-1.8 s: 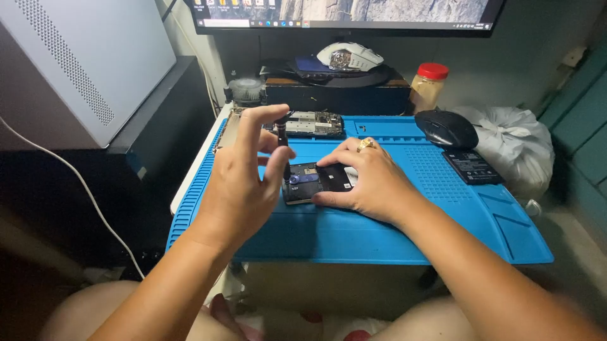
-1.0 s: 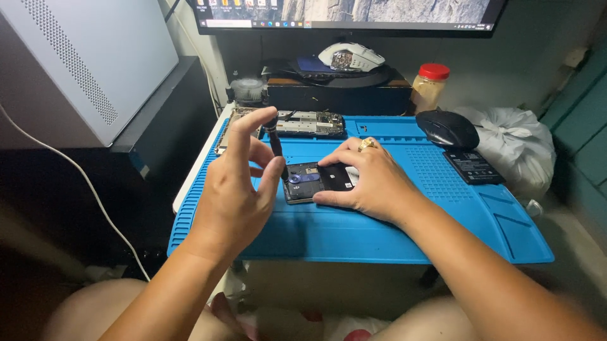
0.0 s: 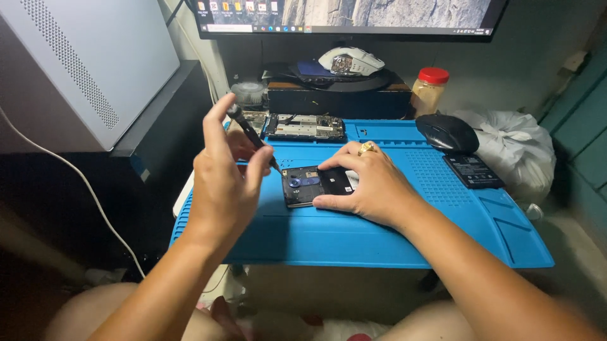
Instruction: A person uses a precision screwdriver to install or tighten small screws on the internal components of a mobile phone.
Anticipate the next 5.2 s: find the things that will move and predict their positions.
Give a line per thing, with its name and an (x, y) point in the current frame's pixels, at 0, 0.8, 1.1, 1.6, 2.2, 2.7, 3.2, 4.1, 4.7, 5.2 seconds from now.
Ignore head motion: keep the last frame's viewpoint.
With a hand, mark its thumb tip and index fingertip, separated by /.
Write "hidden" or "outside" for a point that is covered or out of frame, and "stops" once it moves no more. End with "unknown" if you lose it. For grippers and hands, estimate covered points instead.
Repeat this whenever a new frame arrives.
black precision screwdriver: (256, 139) (247, 136) (285, 150) (301, 154) (329, 150) (326, 146) (325, 145) (320, 148) (280, 128) (263, 115)
left hand: (269, 149)/(234, 97) (260, 138)/(242, 119) (298, 160)/(268, 112) (312, 166)/(293, 114) (320, 159)/(341, 109) (323, 151)/(339, 108) (323, 152)/(335, 106) (319, 163)/(327, 108) (288, 135)/(281, 114) (269, 118)/(264, 110)

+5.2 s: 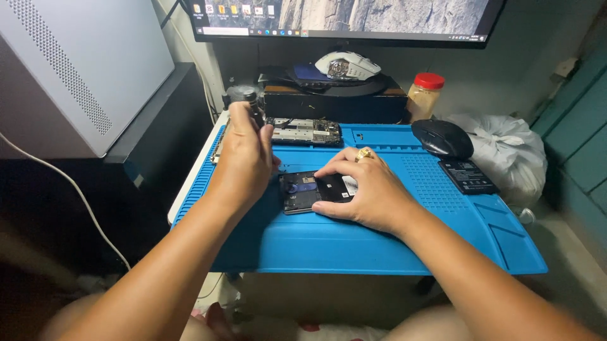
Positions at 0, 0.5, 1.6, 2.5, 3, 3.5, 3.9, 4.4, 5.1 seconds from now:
black precision screwdriver: (260, 121) (234, 124) stops
left hand: (266, 125)/(261, 116) (227, 126)/(233, 123) (239, 126)/(251, 144) (234, 126)/(250, 141) stops
right hand: (315, 210)/(318, 179) (316, 196)/(319, 178) (339, 166)/(353, 182) (341, 170)/(338, 174) stops

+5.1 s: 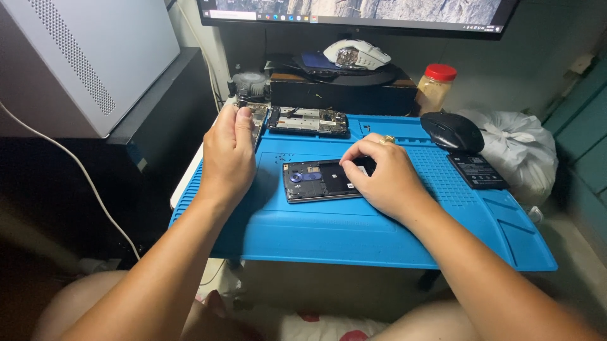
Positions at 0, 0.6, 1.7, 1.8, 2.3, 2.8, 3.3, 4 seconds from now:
left hand: (238, 110)/(253, 130) (239, 110)/(253, 130) (234, 113)/(248, 115) (235, 113)/(248, 115) (240, 115)/(254, 118) stops
right hand: (347, 163)/(343, 165) (347, 164)/(344, 165) (347, 164)/(343, 165) (347, 164)/(343, 164) (349, 163)/(345, 164) (349, 163)/(344, 164) (346, 169)/(349, 167) (351, 155)/(353, 173)

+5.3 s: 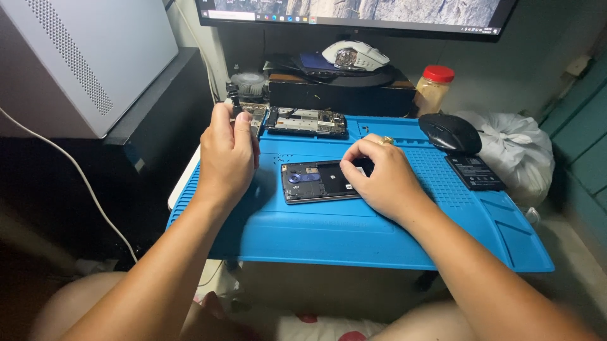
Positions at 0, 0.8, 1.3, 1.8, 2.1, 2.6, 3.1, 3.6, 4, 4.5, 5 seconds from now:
black precision screwdriver: (239, 113) (237, 112) (245, 125) (244, 127) (246, 128) (254, 124) (266, 131) (269, 132) (271, 133) (255, 125) (259, 128)
left hand: (242, 116)/(254, 121) (239, 113)/(251, 119) (247, 116)/(245, 112) (248, 120)/(243, 115) (248, 121)/(244, 115) (257, 118)/(253, 111) (274, 127)/(266, 117) (276, 129)/(269, 118) (277, 134)/(275, 120) (259, 120)/(250, 107) (265, 125)/(238, 87)
right hand: (344, 164)/(346, 167) (345, 164)/(344, 165) (342, 168)/(340, 165) (342, 168)/(341, 164) (342, 169)/(339, 165) (301, 170)/(301, 162) (302, 171)/(302, 168) (304, 171)/(306, 173) (304, 170)/(306, 171) (285, 184)/(300, 155) (287, 182)/(299, 164)

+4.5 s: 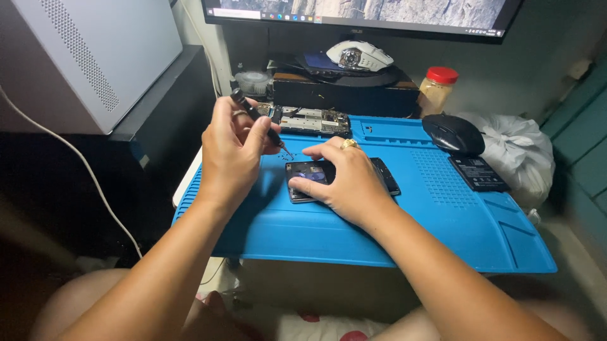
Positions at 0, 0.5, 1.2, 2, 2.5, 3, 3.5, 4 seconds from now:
black precision screwdriver: (262, 123) (266, 126) (268, 127) (279, 130) (284, 128) (288, 126) (281, 128) (288, 129)
left hand: (266, 119)/(257, 105) (272, 124)/(245, 86) (272, 125)/(249, 86) (277, 128)/(268, 89) (285, 127)/(282, 93) (288, 114)/(292, 91) (280, 121)/(277, 91) (286, 126)/(288, 96)

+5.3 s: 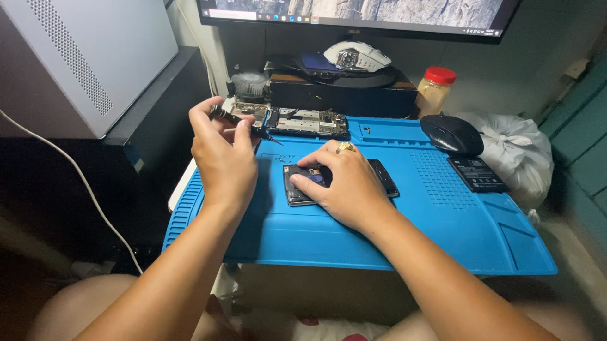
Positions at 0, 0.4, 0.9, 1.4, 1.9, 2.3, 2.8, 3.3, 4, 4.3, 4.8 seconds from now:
black precision screwdriver: (244, 125) (252, 130) (253, 128) (273, 132) stops
left hand: (243, 122)/(219, 100) (253, 125)/(230, 102) (252, 125)/(229, 102) (268, 128)/(248, 95) (269, 128)/(250, 96) (270, 129)/(252, 97) (268, 128)/(251, 96) (269, 128)/(256, 96) (265, 126)/(249, 95) (269, 129)/(254, 96) (271, 129)/(256, 95)
right hand: (292, 177)/(300, 167) (296, 176)/(300, 166) (309, 166)/(305, 160) (307, 165)/(311, 164) (308, 166)/(312, 170) (308, 165)/(311, 172) (308, 167)/(311, 172) (308, 167)/(310, 171) (307, 171)/(312, 171) stops

